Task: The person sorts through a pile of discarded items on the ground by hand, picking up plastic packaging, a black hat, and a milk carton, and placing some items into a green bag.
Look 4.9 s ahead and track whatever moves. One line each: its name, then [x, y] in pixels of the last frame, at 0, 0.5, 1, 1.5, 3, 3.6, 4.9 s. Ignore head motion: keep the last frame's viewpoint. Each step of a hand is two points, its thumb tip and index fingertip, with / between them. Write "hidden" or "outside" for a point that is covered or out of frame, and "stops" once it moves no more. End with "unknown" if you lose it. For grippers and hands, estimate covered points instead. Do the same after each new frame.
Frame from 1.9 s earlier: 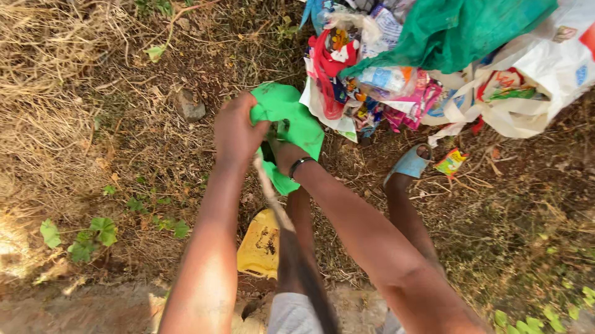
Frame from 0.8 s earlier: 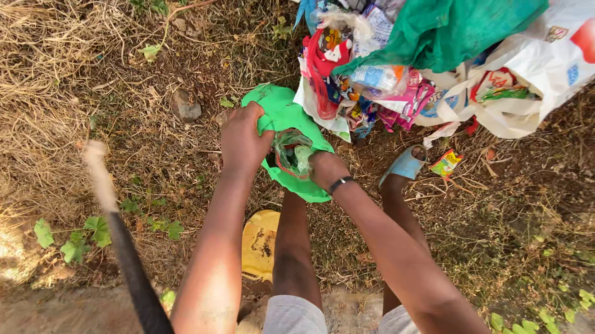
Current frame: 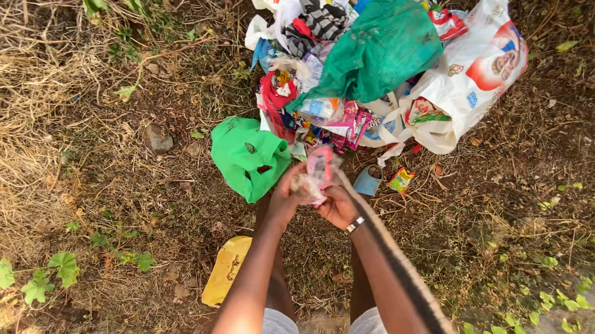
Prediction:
clear wrapper with pink edge: [314, 175] [307, 186] [311, 187] [305, 199] [403, 127] hidden hidden
left hand: [311, 187]/[305, 163] [304, 203]/[291, 186] [308, 199]/[298, 179] [306, 209]/[300, 186] [347, 205]/[344, 197] [300, 197]/[287, 184] [256, 162]/[248, 146]
right hand: [321, 187]/[313, 183] [311, 207]/[326, 176] [317, 205]/[319, 178] [316, 206]/[314, 197] [405, 134]/[415, 123] [390, 104]/[397, 87] [295, 202]/[288, 196]

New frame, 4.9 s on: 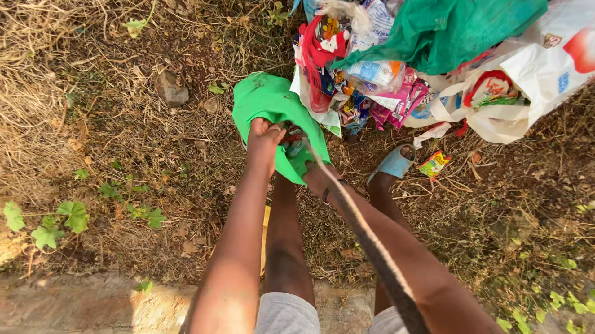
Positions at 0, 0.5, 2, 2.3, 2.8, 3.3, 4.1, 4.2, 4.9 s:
bright green fabric bag: [276, 113] [287, 120] [281, 118] stops
pink and white sachet: hidden hidden [307, 153] [315, 151] [356, 136] [360, 145] hidden hidden hidden
left hand: [278, 131]/[271, 112] [267, 127]/[256, 94] [304, 162]/[294, 144] [307, 159]/[303, 152] [337, 161]/[336, 149] [345, 139]/[344, 129] [288, 151]/[275, 133] [286, 150]/[273, 133] [280, 134]/[274, 123]
right hand: [312, 178]/[305, 170] [302, 119]/[298, 123] [322, 154]/[321, 152] [328, 152]/[326, 151] [365, 145]/[366, 144] [377, 160]/[374, 146] [430, 75]/[435, 72] [429, 76]/[433, 63] [421, 91]/[435, 67]

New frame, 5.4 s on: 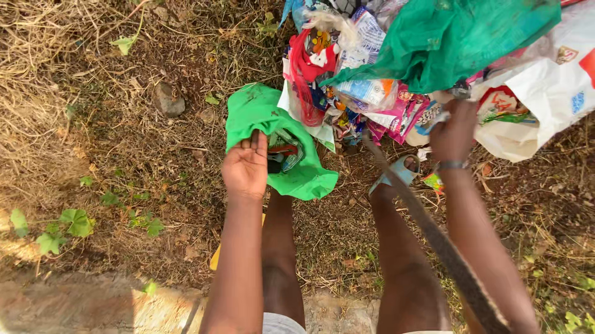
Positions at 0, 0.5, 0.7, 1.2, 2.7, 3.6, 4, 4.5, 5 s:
bright green fabric bag: [271, 130] [256, 117] [259, 116] [258, 121] [275, 139] stops
white and green milk pouch: hidden hidden hidden hidden [399, 207] [421, 201] [459, 198] [441, 199] [427, 190]
left hand: [246, 145]/[243, 141] [228, 143]/[235, 116] [224, 145]/[233, 116] [230, 155]/[231, 120] [341, 189]/[334, 180] [330, 174]/[326, 168] [337, 170]/[336, 163] [343, 174]/[340, 165] [348, 169]/[342, 165]
right hand: [448, 122]/[448, 108] [275, 131]/[269, 116] [280, 133]/[278, 117] [295, 159]/[292, 150] [406, 204]/[403, 188] [398, 193]/[395, 184] [401, 183]/[409, 176] [391, 179]/[391, 177] [392, 177]/[386, 174]

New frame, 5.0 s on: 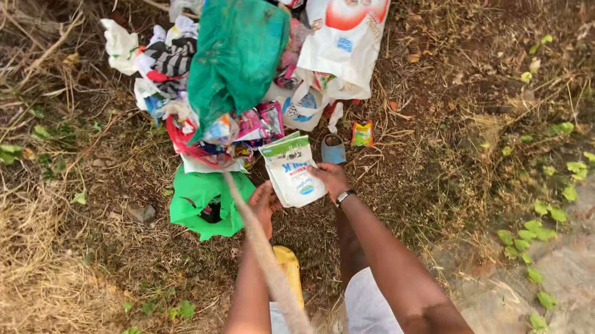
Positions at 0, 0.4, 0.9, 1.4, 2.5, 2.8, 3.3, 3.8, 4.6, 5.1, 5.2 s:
bright green fabric bag: [210, 199] [210, 199] [210, 199] [201, 194] [212, 189] [223, 190] [207, 189] [211, 197] [184, 195] [171, 196] [171, 193]
white and green milk pouch: [292, 170] [284, 178] [298, 52] [291, 63] [286, 67] stops
crumpled translucent plastic bag: hidden hidden hidden hidden hidden [225, 197] [226, 202] [226, 207] [220, 209] [248, 184] [248, 179]
large teal fabric bag: [237, 58] [237, 58] [237, 58] [245, 76] [243, 52] stops
left hand: [267, 187]/[269, 186] [272, 194]/[267, 189] [224, 216]/[218, 213] [185, 208]/[179, 206] [173, 194]/[156, 175] [173, 193]/[160, 176] [175, 200]/[165, 181] [170, 198]/[156, 180] [174, 205]/[164, 187] [181, 204]/[176, 189] [188, 203]/[181, 189]
right hand: [311, 170]/[310, 170] [306, 177]/[304, 172] [309, 75]/[313, 61] [307, 94]/[307, 67] [215, 200]/[211, 192] [232, 194]/[231, 189] [206, 205]/[202, 196] [215, 198]/[214, 190] [232, 227]/[224, 216] [275, 195]/[267, 178] [282, 187]/[273, 169]

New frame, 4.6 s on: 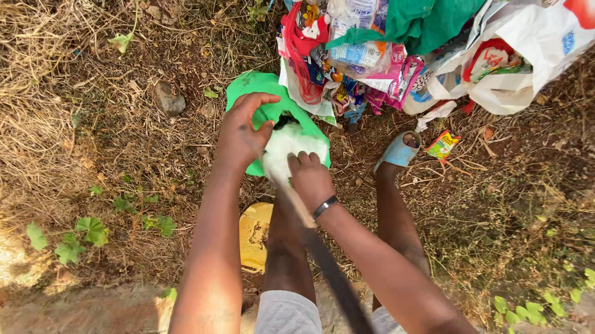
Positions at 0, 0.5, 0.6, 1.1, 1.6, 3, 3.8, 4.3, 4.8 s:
bright green fabric bag: [274, 116] [256, 105] [253, 99] [269, 125] stops
crumpled translucent plastic bag: [293, 151] [329, 138] [332, 132] [387, 140] [407, 140] [408, 141] [422, 152] [382, 167] [424, 119]
left hand: [271, 124]/[275, 96] [278, 127]/[282, 106] [282, 130]/[280, 108] [354, 162]/[325, 149] [368, 145]/[355, 130] [368, 145]/[360, 140] [365, 160]/[358, 123] [356, 170]/[362, 154] [381, 157]/[371, 135]
right hand: [297, 178]/[292, 161] [353, 166]/[354, 143] [365, 161]/[367, 138] [407, 180]/[412, 165] [427, 196]/[450, 165] [465, 153]/[479, 123] [535, 152]/[543, 138] [400, 181]/[429, 143] [428, 133]/[440, 109]

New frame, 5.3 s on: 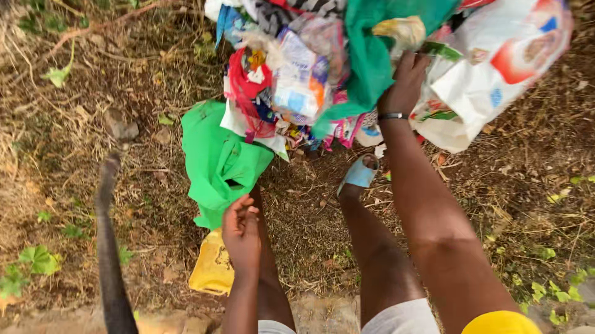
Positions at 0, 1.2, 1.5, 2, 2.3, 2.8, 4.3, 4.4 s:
bright green fabric bag: [221, 160] [231, 150] [233, 145] [225, 155] [215, 164] [248, 176] stops
crumpled translucent plastic bag: [403, 37] [413, 67] stops
black hat with cream lining: hidden hidden hidden [248, 170] [283, 174] [350, 198] [382, 187] [386, 192]
large teal fabric bag: [377, 51] [391, 21] stops
left hand: [255, 213]/[248, 196] [205, 160]/[197, 156] [220, 168]/[204, 154] [205, 177]/[190, 155] [206, 184]/[184, 166] [335, 224]/[327, 194] [294, 198]/[292, 165] [300, 193]/[310, 172]
right hand: [399, 77]/[407, 53] [240, 180]/[238, 174] [240, 166]/[243, 160] [259, 173]/[258, 162] [313, 187]/[312, 174] [389, 213]/[378, 193] [444, 221]/[441, 199] [442, 220]/[439, 198]

